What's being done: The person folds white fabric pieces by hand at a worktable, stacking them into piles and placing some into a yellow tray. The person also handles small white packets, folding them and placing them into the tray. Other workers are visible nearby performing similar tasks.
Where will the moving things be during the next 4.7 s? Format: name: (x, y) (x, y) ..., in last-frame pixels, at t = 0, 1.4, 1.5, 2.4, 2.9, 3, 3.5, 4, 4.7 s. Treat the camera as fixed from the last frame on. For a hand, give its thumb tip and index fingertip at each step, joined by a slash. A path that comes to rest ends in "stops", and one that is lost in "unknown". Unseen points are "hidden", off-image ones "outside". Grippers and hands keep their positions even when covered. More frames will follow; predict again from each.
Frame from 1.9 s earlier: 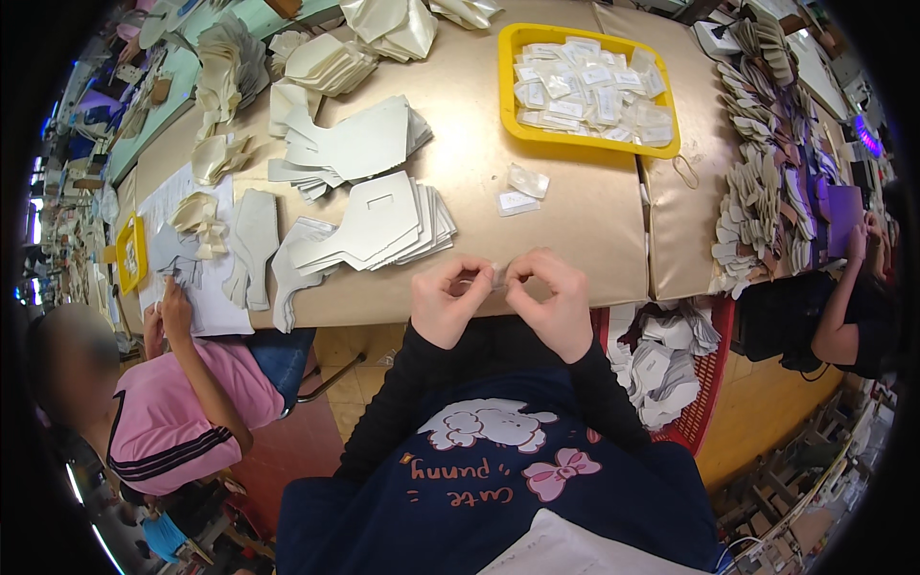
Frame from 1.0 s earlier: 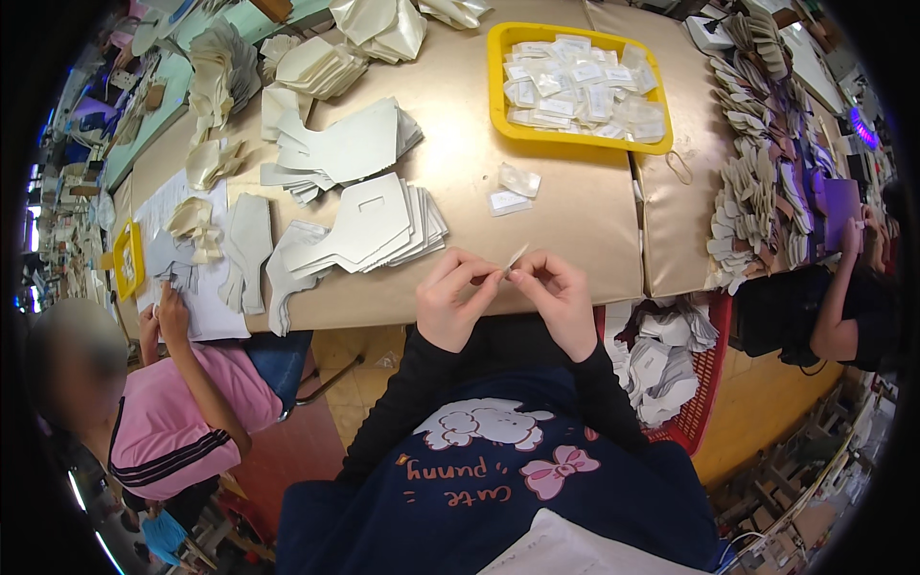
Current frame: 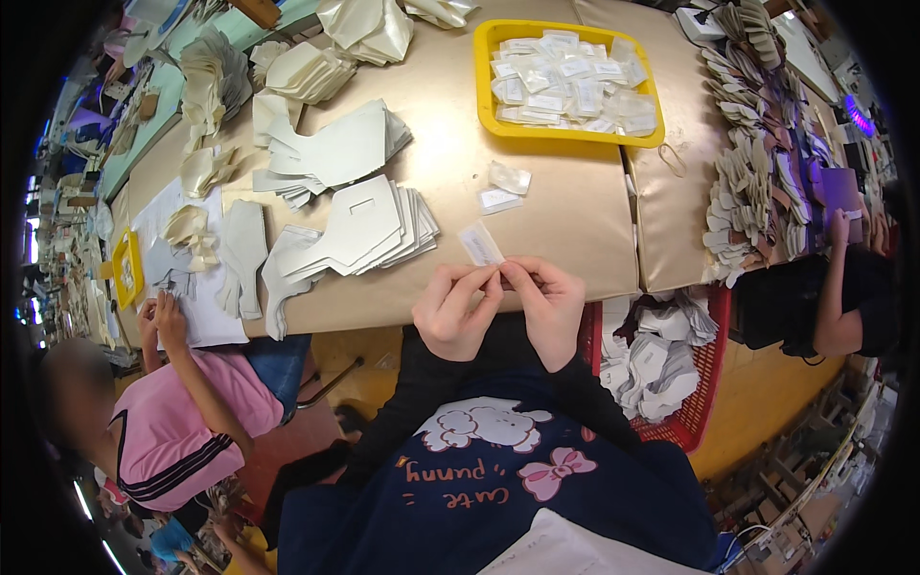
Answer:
small translucent white label: (480, 244) (503, 282) stops
small translucent white label: (509, 178) (503, 171) (513, 173) (500, 243) (515, 258) (515, 259) (507, 250) (507, 245) (501, 264)
left hand: (490, 275)/(488, 265) (504, 169)/(503, 165) (496, 174)/(494, 172) (487, 276)/(501, 244) (496, 276)/(512, 246) (496, 274)/(512, 248) (491, 270)/(508, 246) (491, 272)/(509, 244) (499, 280)/(500, 244)
right hand: (504, 272)/(497, 264) (567, 252)/(559, 239) (562, 243)/(564, 221) (518, 272)/(515, 265) (518, 268)/(519, 272) (516, 268)/(516, 270) (515, 269)/(511, 262) (516, 268)/(518, 265) (515, 276)/(517, 277)

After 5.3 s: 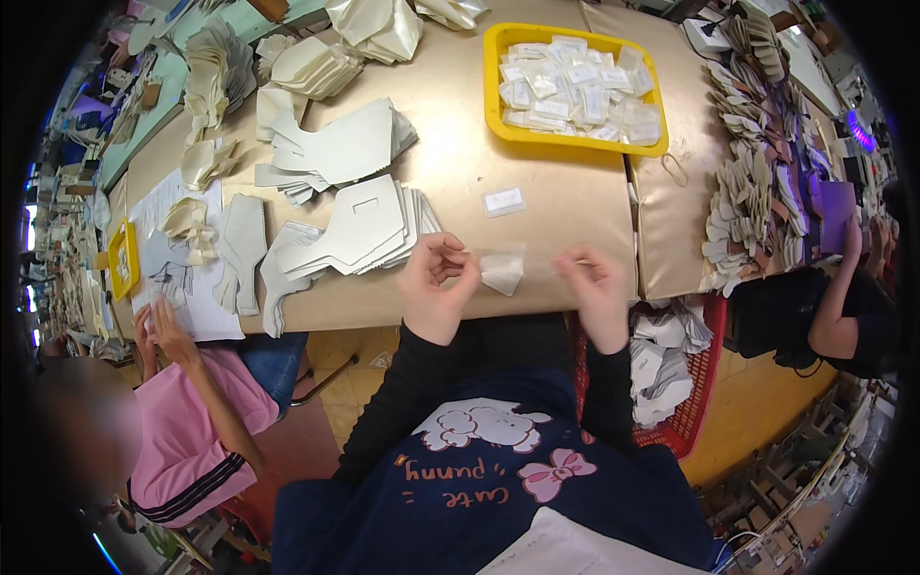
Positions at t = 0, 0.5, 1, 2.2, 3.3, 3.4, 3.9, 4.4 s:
small translucent white label: (503, 201) (507, 202) (528, 255) (521, 267) (518, 271) (514, 274) (519, 258) (507, 231)
left hand: (469, 262)/(462, 243) (497, 219)/(492, 202) (522, 268)/(520, 252) (493, 286)/(517, 258) (508, 277)/(503, 256) (506, 274)/(499, 254) (502, 271)/(487, 268) (489, 220)/(494, 213)
right hand: (553, 262)/(555, 268) (634, 277)/(645, 277) (543, 275)/(545, 254) (531, 281)/(532, 283) (518, 282)/(524, 280) (518, 279)/(527, 279) (532, 272)/(540, 276) (673, 264)/(681, 267)

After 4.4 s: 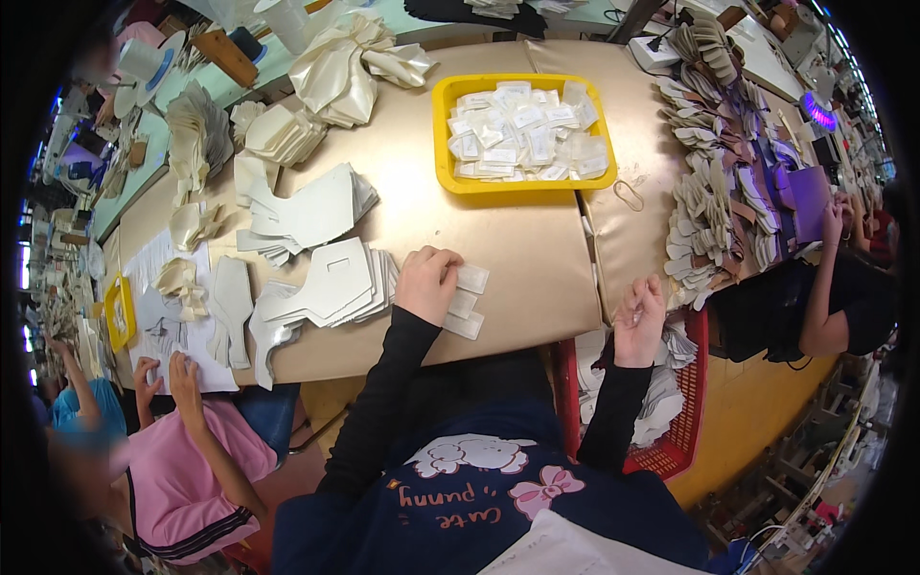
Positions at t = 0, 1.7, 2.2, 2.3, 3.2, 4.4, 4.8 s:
left hand: (452, 268)/(456, 262) (467, 262)/(470, 247) (457, 276)/(465, 263) (456, 278)/(462, 266) (430, 315)/(434, 313) (436, 226)/(441, 214) (448, 217)/(455, 209)
right hand: (638, 287)/(646, 289) (492, 257)/(489, 237) (487, 270)/(489, 260) (485, 274)/(487, 266) (468, 248)/(459, 249) outside (548, 6)/(565, 11)

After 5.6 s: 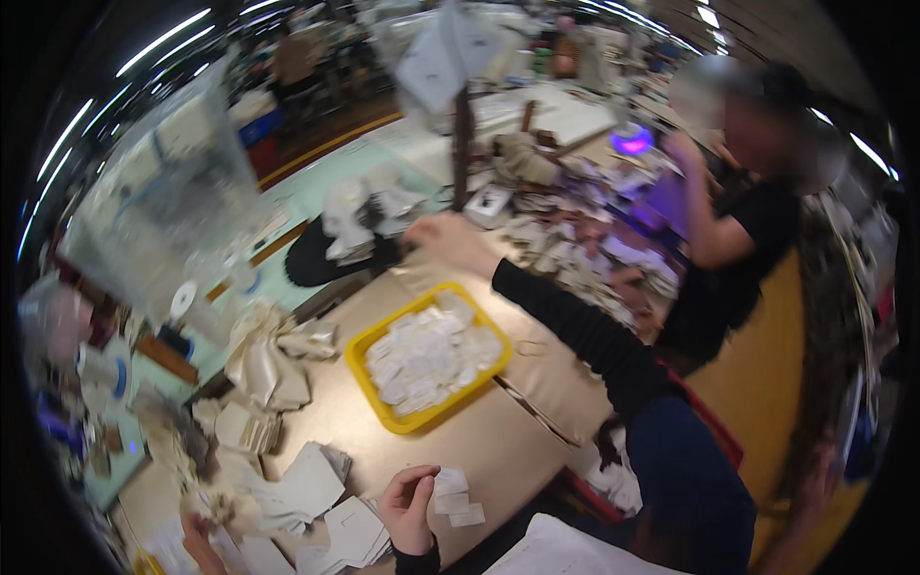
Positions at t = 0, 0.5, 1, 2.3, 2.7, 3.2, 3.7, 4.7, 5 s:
left hand: (428, 479)/(429, 469) (522, 483)/(547, 473) (593, 515)/(601, 499) (556, 476)/(566, 468) (554, 468)/(562, 459) (556, 471)/(562, 465) (557, 476)/(562, 462) (568, 493)/(577, 463) (569, 482)/(572, 454)
right hand: (411, 235)/(410, 235) (533, 501)/(517, 485) (607, 480)/(597, 472) (562, 494)/(575, 466) (561, 490)/(574, 460) (558, 486)/(561, 457) (571, 488)/(570, 476) (580, 510)/(578, 500) (577, 495)/(582, 489)

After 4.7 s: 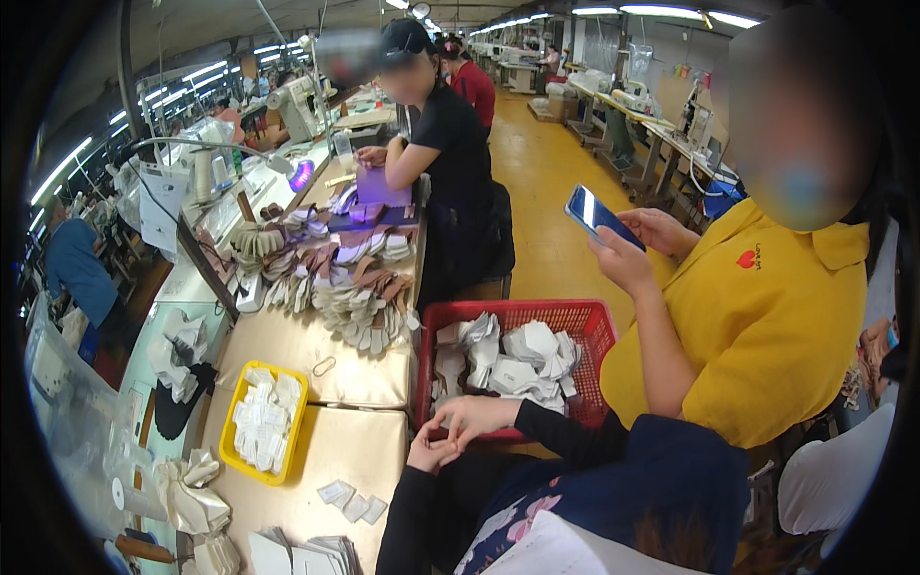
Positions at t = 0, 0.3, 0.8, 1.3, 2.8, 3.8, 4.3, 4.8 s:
small translucent white label: (374, 509) (374, 509) (374, 509) (374, 509) (374, 509) (374, 509) (377, 511) (359, 496)
small translucent white label: (355, 507) (355, 507) (355, 507) (355, 507) (355, 507) (355, 507) (357, 508) (343, 493)
small translucent white label: (342, 497) (342, 497) (342, 497) (342, 497) (342, 497) (342, 497) (356, 492) (322, 472)
small translucent white label: (332, 492) (332, 492) (332, 492) (332, 492) (332, 492) (337, 496) (333, 531) (344, 537)
left hand: (452, 445)/(440, 420) (446, 437)/(435, 418) (434, 436)/(435, 427) (434, 432)/(440, 419) (453, 478)/(446, 463) (329, 508)/(328, 508) (328, 542)/(319, 542) (345, 542)/(323, 543)
right hand: (463, 449)/(455, 444) (450, 441)/(451, 434) (441, 444)/(424, 432) (445, 435)/(440, 434) (444, 347)/(438, 342) (364, 499)/(339, 482) (364, 490)/(338, 479) (339, 481)/(316, 480)

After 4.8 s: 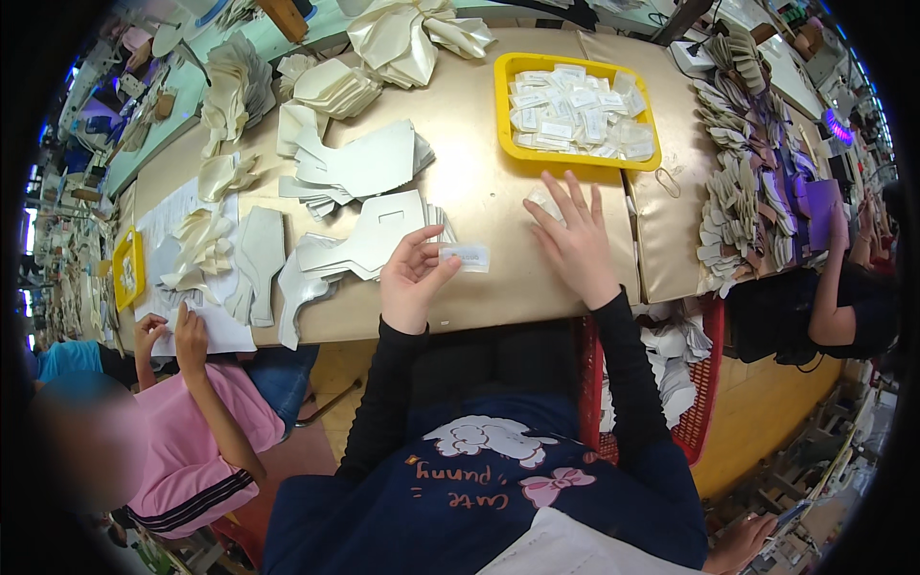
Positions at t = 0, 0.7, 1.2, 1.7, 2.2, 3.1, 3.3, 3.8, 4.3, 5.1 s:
small translucent white label: (525, 263) (548, 228) stops
small translucent white label: (522, 237) (542, 205) (542, 205) (542, 205) (542, 205) hidden hidden hidden hidden hidden
small translucent white label: (463, 257) (519, 280) (519, 276) (522, 276) (525, 275) hidden hidden hidden hidden hidden
white fabric piece with slot: (385, 227) (385, 227) (389, 225) (491, 290) (539, 327) (535, 293) stops
cream curved fabric piece: hidden hidden hidden hidden hidden (256, 320) (256, 320) (256, 320) (265, 305) (167, 298)
grey curved backing sheet: hidden hidden hidden hidden hidden (265, 309) (265, 309) (265, 309) (269, 288) (342, 317)
left hand: (455, 261)/(440, 227) (471, 267)/(463, 246) (376, 232)/(353, 212) (463, 286)/(450, 272) (507, 299)/(508, 296) (422, 333)/(423, 314) (370, 378)/(362, 358) (238, 347)/(226, 333) (259, 307)/(261, 295) (153, 308)/(143, 299)
right hand: (537, 229)/(530, 200) (532, 279)/(529, 270) (529, 299)/(526, 268) (507, 316)/(508, 276) (565, 323)/(562, 306) (573, 238)/(570, 218) (497, 247)/(489, 226) (313, 287)/(311, 274) (284, 293)/(287, 295) (376, 292)/(371, 291)

